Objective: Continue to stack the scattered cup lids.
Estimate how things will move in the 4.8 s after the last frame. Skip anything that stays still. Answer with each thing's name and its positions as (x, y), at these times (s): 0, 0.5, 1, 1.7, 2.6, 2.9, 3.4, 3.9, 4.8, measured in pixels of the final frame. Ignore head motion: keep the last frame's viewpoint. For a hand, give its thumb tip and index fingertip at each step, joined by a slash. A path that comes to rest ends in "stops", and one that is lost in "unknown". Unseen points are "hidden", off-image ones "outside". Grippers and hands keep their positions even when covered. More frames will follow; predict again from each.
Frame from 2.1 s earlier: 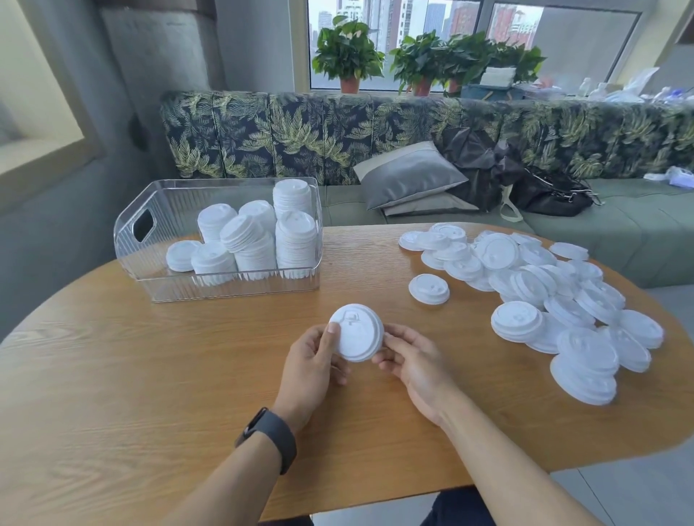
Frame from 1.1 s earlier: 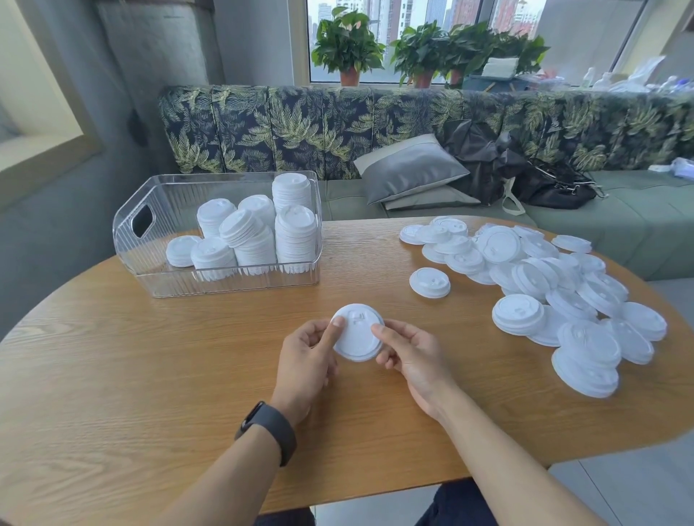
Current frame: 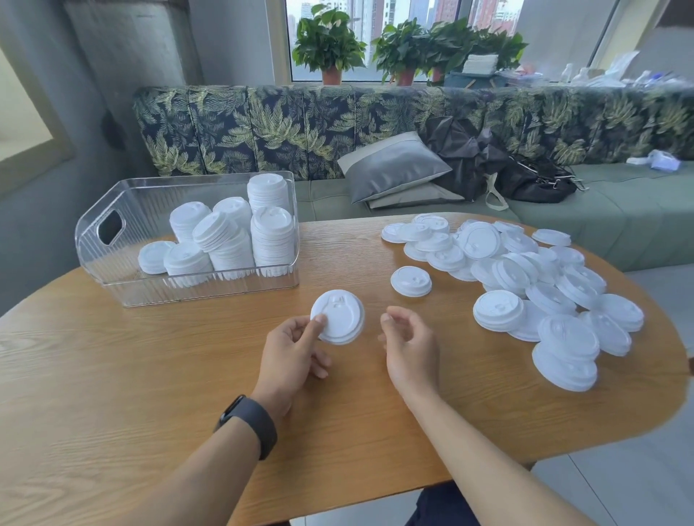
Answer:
stack of white cup lids: (337, 317) (350, 289) (354, 280) (348, 309) (348, 338) (356, 344) (350, 341) (351, 345) (349, 333)
white cup lid: (411, 281) (411, 281) (406, 276) (399, 297) (386, 339) (381, 342) hidden hidden hidden
left hand: (323, 313)/(321, 321) (338, 288)/(337, 295) (341, 278)/(342, 285) (327, 308)/(335, 322) (326, 335)/(336, 346) (335, 339)/(343, 344) (326, 333)/(332, 337) (330, 329)/(335, 339) (338, 339)/(334, 339)
right hand: (388, 316)/(388, 311) (402, 295)/(428, 279) (394, 281)/(427, 269) (393, 322)/(423, 291) (407, 331)/(388, 314) (392, 335)/(373, 318) (380, 323)/(365, 325) (371, 331)/(365, 326) (363, 338)/(368, 319)

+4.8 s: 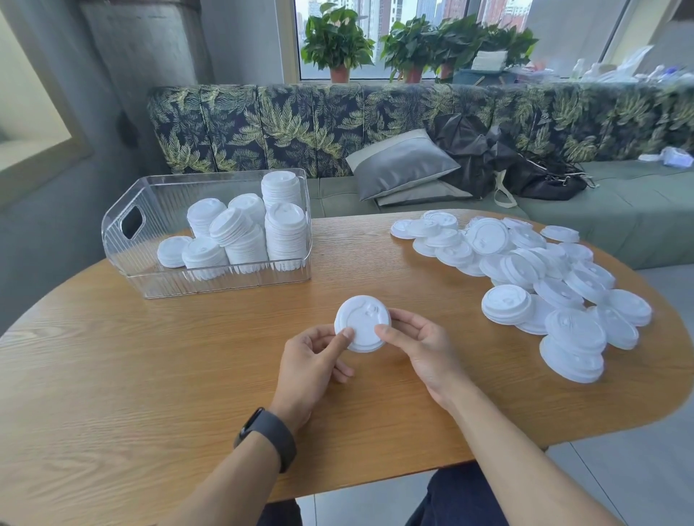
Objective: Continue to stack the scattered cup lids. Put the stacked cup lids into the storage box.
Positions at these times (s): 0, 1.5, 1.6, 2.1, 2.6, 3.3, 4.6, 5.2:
stack of white cup lids: (362, 323) (219, 336) (207, 337) (198, 321) (198, 303) (174, 215) (186, 240) (182, 236)
left hand: (352, 328)/(348, 329) (222, 348)/(193, 309) (223, 363)/(185, 304) (212, 342)/(178, 296) (205, 326)/(184, 273) (178, 231)/(157, 205) (178, 250)/(166, 222) (160, 237)/(171, 228)
right hand: (375, 328)/(380, 311) (231, 318)/(229, 322) (216, 313)/(215, 321) (206, 310)/(207, 305) (204, 286)/(207, 284) (225, 289)/(221, 293) (223, 282)/(218, 286) (224, 284)/(220, 286)

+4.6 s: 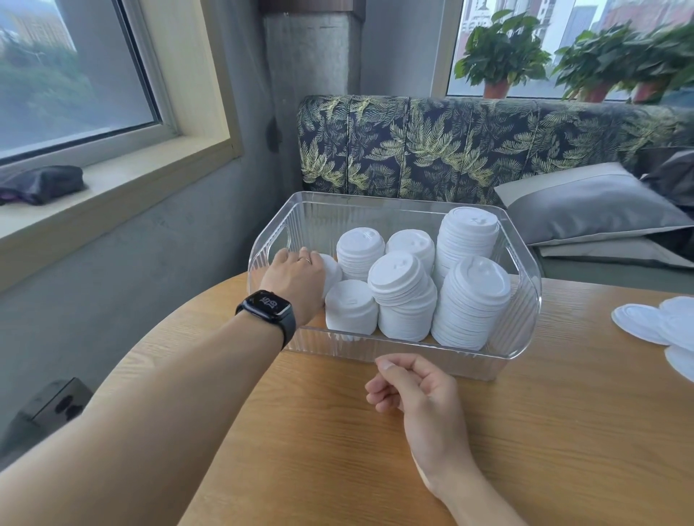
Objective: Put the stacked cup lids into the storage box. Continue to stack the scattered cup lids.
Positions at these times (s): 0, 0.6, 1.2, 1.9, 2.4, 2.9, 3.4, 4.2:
stack of white cup lids: outside outside outside outside outside outside outside (545, 506)
left hand: (318, 287)/(311, 250) (306, 273)/(317, 260) (419, 365)/(398, 411) outside outside outside outside outside/(510, 449)
right hand: (382, 366)/(375, 371) (384, 370)/(379, 373) (491, 445)/(479, 449) outside outside outside outside outside/(603, 503)

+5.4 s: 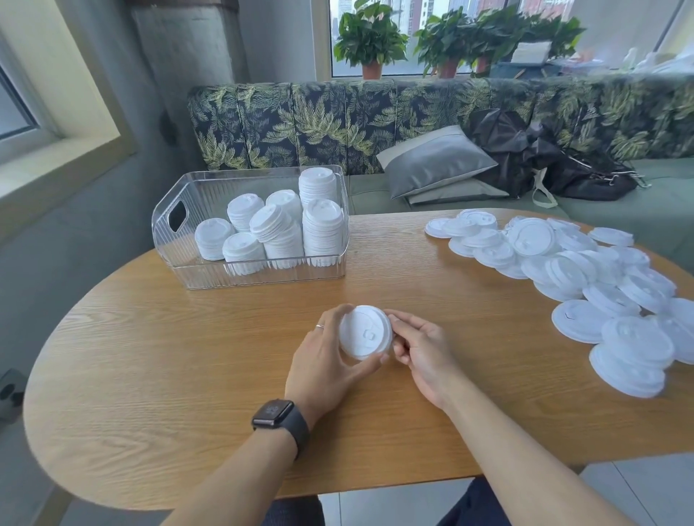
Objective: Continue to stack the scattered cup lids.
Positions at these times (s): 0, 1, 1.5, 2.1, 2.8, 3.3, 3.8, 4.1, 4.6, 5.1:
stack of white cup lids: (364, 332) (357, 334) (355, 336) (357, 336) (360, 332) (371, 338) (398, 351) (442, 346) (558, 359) (570, 362)
left hand: (387, 353)/(351, 305) (338, 313)/(340, 324) (340, 315)/(338, 326) (343, 316)/(341, 327) (341, 315)/(339, 326) (387, 369)/(361, 310) (418, 381)/(392, 317) (454, 375)/(433, 315) (570, 388)/(544, 325) (591, 392)/(558, 328)
right hand: (389, 320)/(378, 316) (375, 319)/(372, 315) (374, 318)/(371, 319) (375, 314)/(370, 322) (376, 316)/(374, 319) (384, 317)/(379, 320) (414, 332)/(414, 329) (489, 341)/(487, 332) (640, 365)/(665, 349) (611, 346)/(677, 339)

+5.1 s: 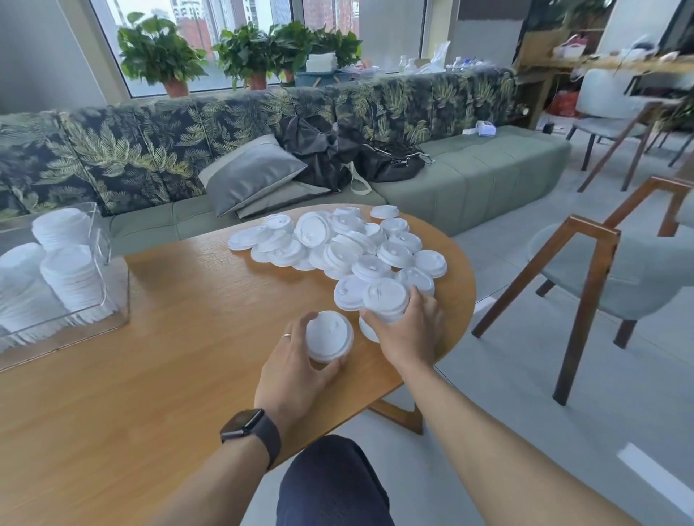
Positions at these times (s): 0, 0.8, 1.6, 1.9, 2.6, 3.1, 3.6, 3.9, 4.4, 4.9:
stack of white cup lids: (327, 336) (212, 337) (73, 388) (89, 392) (112, 398) (135, 397) (122, 391) (132, 386) (127, 386) (129, 377)
stack of white cup lids: (386, 299) (276, 307) (151, 362) (168, 382) (167, 375) hidden hidden hidden hidden hidden
left hand: (346, 355)/(316, 309) (234, 355)/(198, 319) (102, 401)/(45, 372) (111, 405)/(64, 367) (132, 418)/(97, 371) (148, 425)/(104, 362) (142, 420)/(98, 360) (98, 389)/(87, 371) (92, 385)/(97, 381) (101, 391)/(107, 389)
right hand: (364, 308)/(410, 285) (274, 331)/(301, 288) (182, 367)/(155, 346) (181, 357)/(184, 346) (173, 367)/(169, 354) (164, 373)/(151, 367) (130, 395)/(141, 365) (147, 384)/(154, 360) (143, 382)/(153, 361) (149, 379)/(154, 358)

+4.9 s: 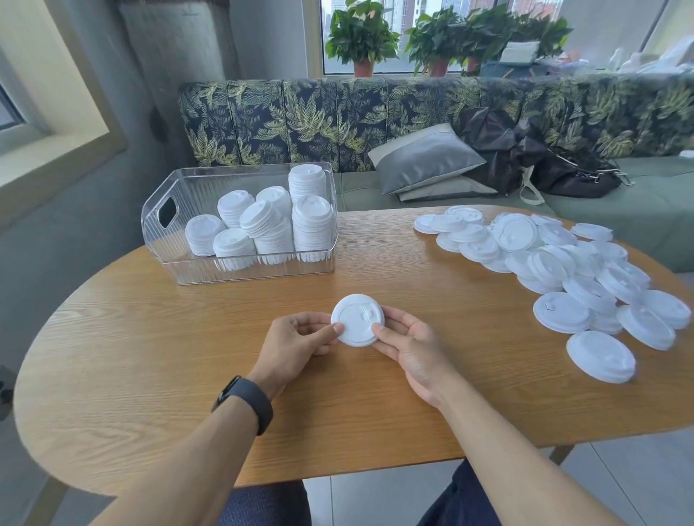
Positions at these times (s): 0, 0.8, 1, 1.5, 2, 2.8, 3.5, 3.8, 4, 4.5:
stack of white cup lids: (357, 320) (381, 317) (418, 314) (519, 331) (513, 330) (356, 308) (355, 322) (362, 326) stops
stack of white cup lids: (601, 357) (601, 357) (601, 357) (603, 350) (598, 341) (421, 315) (373, 333) hidden hidden hidden
left hand: (343, 324)/(338, 323) (363, 314)/(362, 316) (402, 314)/(399, 315) (501, 328)/(494, 329) (493, 327)/(489, 329) (338, 311)/(340, 312) (334, 320)/(338, 323) (339, 324)/(344, 325) stops
right hand: (372, 328)/(372, 311) (413, 316)/(405, 317) (473, 322)/(468, 319) (583, 342)/(645, 334) (564, 342)/(619, 326) (406, 341)/(445, 297) (389, 330)/(375, 317) (390, 330)/(376, 315) (387, 331)/(373, 315) (366, 328)/(369, 309)

